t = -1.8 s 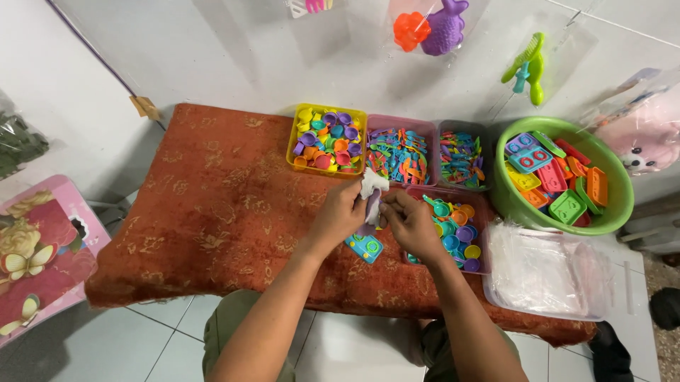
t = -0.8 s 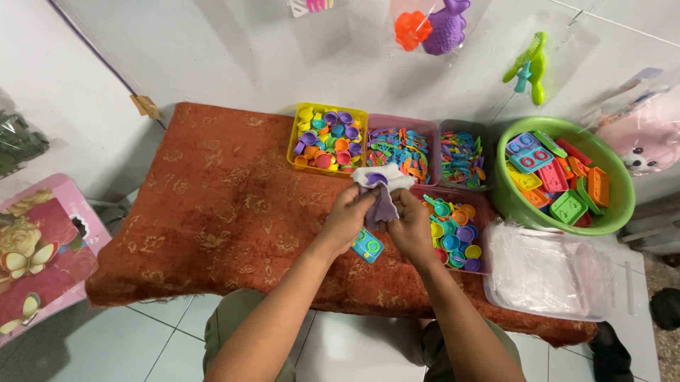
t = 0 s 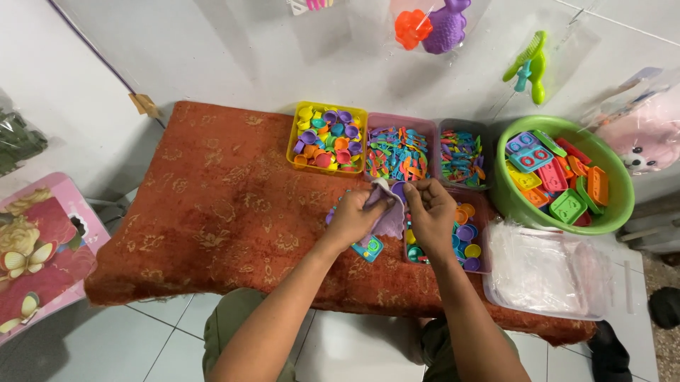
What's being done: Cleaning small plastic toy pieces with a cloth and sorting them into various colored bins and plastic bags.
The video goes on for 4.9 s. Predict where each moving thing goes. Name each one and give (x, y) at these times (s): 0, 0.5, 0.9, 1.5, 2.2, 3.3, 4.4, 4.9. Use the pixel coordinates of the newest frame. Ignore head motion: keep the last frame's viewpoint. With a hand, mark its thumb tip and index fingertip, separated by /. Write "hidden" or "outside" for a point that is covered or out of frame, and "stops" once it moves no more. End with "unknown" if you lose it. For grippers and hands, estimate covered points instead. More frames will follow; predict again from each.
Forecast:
white and lilac cloth: (387, 210) (389, 222) (381, 223) (327, 163) (329, 181) (371, 254) (302, 253) (302, 253)
small purple toy pan: (399, 191) (398, 193) (406, 188) (371, 213) (366, 202) stops
clear plastic bag: hidden hidden hidden hidden hidden (536, 257) (382, 211) (371, 205)
left hand: (391, 203)/(384, 215) (397, 215)/(379, 224) (383, 217)/(387, 217) (284, 139)/(303, 130) (313, 161)/(307, 156) (325, 207)/(331, 209) (372, 197)/(371, 194) (366, 185)/(370, 173)
right hand: (409, 185)/(405, 188) (404, 188)/(401, 190) (416, 181)/(412, 182) (377, 210)/(374, 208) (505, 209)/(513, 201) (537, 258)/(548, 251) (360, 263)/(362, 256) (391, 208)/(395, 207)

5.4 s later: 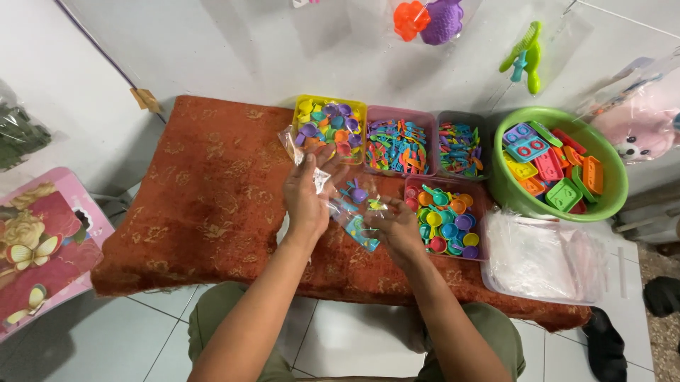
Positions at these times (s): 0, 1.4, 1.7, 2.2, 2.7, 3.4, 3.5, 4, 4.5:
blue toy stove: (362, 233) (362, 233) (358, 227) (381, 194) (398, 201) (396, 201) (398, 201) (424, 178) (414, 197)
clear plastic bag: (331, 191) (363, 191) (360, 192) (356, 205) (376, 199) (379, 213) (379, 216) (381, 222) (373, 241)
left hand: (309, 156)/(316, 145) (356, 177)/(358, 175) (353, 174)/(358, 169) (365, 185)/(364, 185) (371, 196)/(367, 193) (383, 200)/(374, 188) (382, 198)/(378, 190) (386, 219)/(388, 218) (389, 225)/(386, 228)
right hand: (368, 218)/(384, 199) (383, 211)/(380, 206) (357, 239)/(366, 215) (382, 192)/(392, 175) (399, 193)/(403, 192) (399, 195)/(403, 198) (401, 192)/(405, 196) (433, 176)/(434, 165) (422, 191)/(424, 171)

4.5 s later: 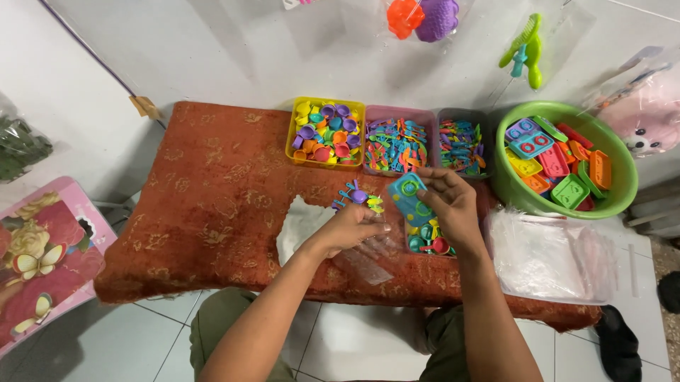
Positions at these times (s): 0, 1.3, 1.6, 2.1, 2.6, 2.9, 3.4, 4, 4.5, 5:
blue toy stove: (411, 198) (403, 206) (401, 190) (385, 185) (379, 189) (394, 177) (409, 181) (401, 195) (380, 209) (359, 211)
clear plastic bag: (372, 244) (386, 225) (390, 210) (383, 184) (384, 190) (388, 184) (401, 178) (406, 177) (388, 174) (373, 164)
left hand: (387, 227)/(384, 230) (405, 206)/(403, 196) (396, 180)/(395, 175) (380, 163)/(384, 162) (385, 196)/(386, 162) (386, 223)/(391, 206) (376, 220)/(378, 217) (344, 230)/(344, 208) (383, 212)/(356, 162) (353, 188)/(342, 150)
right hand: (419, 192)/(421, 172) (419, 185)/(425, 168) (425, 176)/(431, 156) (403, 167)/(408, 149) (392, 183)/(390, 181) (407, 167)/(406, 168) (435, 155)/(431, 160) (427, 153)/(426, 172) (404, 150)/(403, 160) (384, 156)/(372, 156)

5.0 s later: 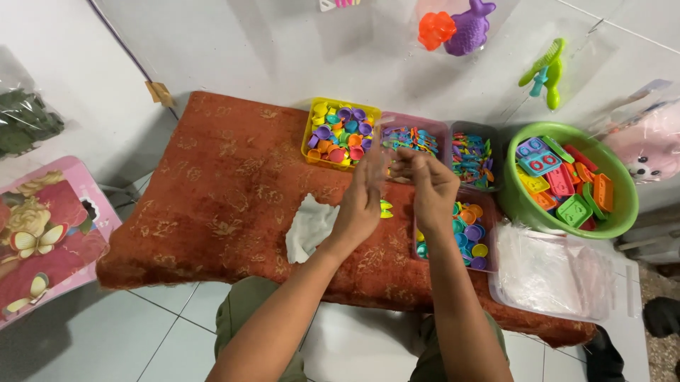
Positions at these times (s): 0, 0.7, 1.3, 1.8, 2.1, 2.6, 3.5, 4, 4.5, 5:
blue toy stove: (383, 209) (356, 210) (357, 240) (366, 250) (370, 248) (374, 244) (383, 221) (384, 220) (387, 214) (384, 211)
clear plastic bag: (398, 164) (362, 169) (380, 206) (390, 216) (392, 213) (395, 204) (405, 185) (408, 181) (412, 171) (413, 165)
pair of yellow toy pieces: hidden hidden (447, 172) (429, 179) (424, 194) (414, 196) (412, 190) (397, 207) (397, 206) (390, 211)
left hand: (376, 188)/(367, 150) (369, 164)/(376, 155) (386, 200)/(389, 197) (404, 222)/(410, 209) (408, 227)/(411, 202) (394, 206)/(405, 187) (380, 229)/(388, 214) (381, 219)/(386, 216) (372, 220)/(391, 205) (378, 214)/(394, 197)
right hand: (412, 158)/(398, 157) (382, 206)/(377, 205) (452, 175)/(465, 162) (429, 181)/(431, 173) (426, 187)/(426, 180) (431, 185)/(441, 151) (419, 175)/(417, 172) (401, 200)/(404, 186) (401, 195)/(403, 187) (402, 189)/(404, 178)

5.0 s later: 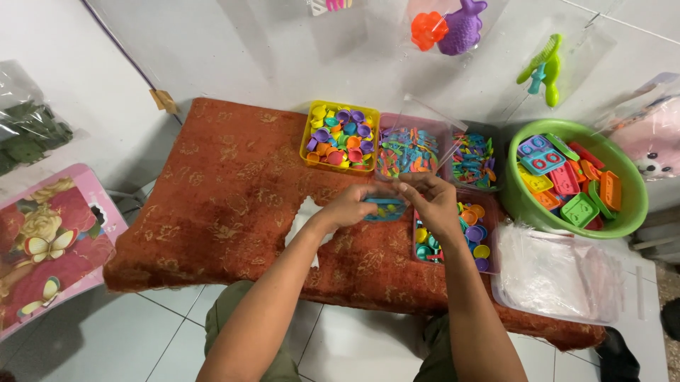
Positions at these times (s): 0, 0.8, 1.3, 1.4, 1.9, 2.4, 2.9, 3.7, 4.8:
blue toy stove: (384, 209) (372, 185) (373, 203) (379, 212) (404, 231) (400, 233) (389, 222) (382, 231) (397, 221)
clear plastic bag: (412, 162) (372, 126) (392, 156) (404, 162) (425, 202) (421, 197) (398, 194) (394, 192) (415, 183)
pair of yellow toy pieces: (387, 209) (377, 184) (378, 204) (382, 212) (391, 226) (398, 237) (388, 226) (384, 234) (401, 225)
pair of green toy pieces: hidden hidden hidden (456, 165) (477, 151) (438, 164) (409, 174) (411, 196) (423, 189)
left hand: (377, 212)/(394, 196) (370, 179)/(374, 156) (378, 183)/(385, 174) (385, 194)/(393, 187) (400, 232)/(414, 225) (394, 231)/(410, 222) (400, 203)/(412, 197) (394, 193)/(403, 191) (393, 228)/(401, 208)
right hand: (401, 186)/(403, 175) (376, 212)/(375, 203) (429, 174)/(429, 164) (455, 167)/(457, 159) (484, 153)/(484, 141) (447, 169)/(451, 162) (419, 174)/(420, 165) (417, 184)/(426, 155) (435, 176)/(433, 172)

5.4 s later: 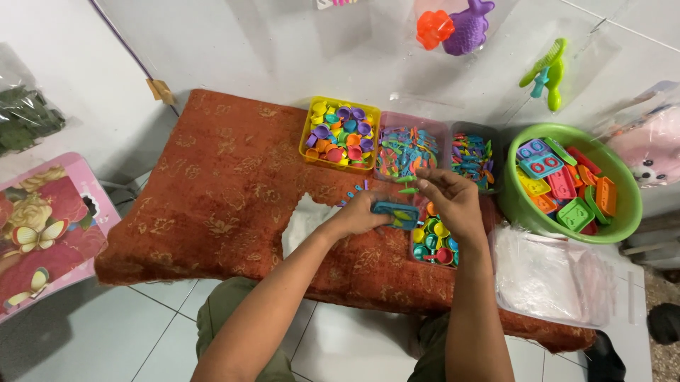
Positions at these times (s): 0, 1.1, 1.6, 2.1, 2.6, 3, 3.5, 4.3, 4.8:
clear plastic bag: (409, 173) (422, 156) (421, 152) (421, 149) (421, 150) (422, 149) (412, 148) (417, 161) (423, 155)
pair of green toy pieces: (406, 185) (402, 196) (402, 190) (403, 192) (401, 192) (398, 196) (394, 196) (394, 198) (402, 200)
left hand: (391, 220)/(397, 205) (392, 212)/(400, 197) (389, 211)/(399, 193) (390, 207)/(401, 190) (394, 192)/(407, 182) (390, 189)/(401, 182) (383, 188)/(397, 178) (383, 188)/(398, 182) (390, 184)/(400, 182)
right hand: (422, 183)/(419, 174) (413, 189)/(415, 181) (415, 188)/(415, 182) (413, 183)/(413, 181) (410, 184)/(413, 179) (407, 185)/(409, 177) (405, 191)/(406, 186) (403, 203)/(405, 197) (406, 191)/(411, 186)

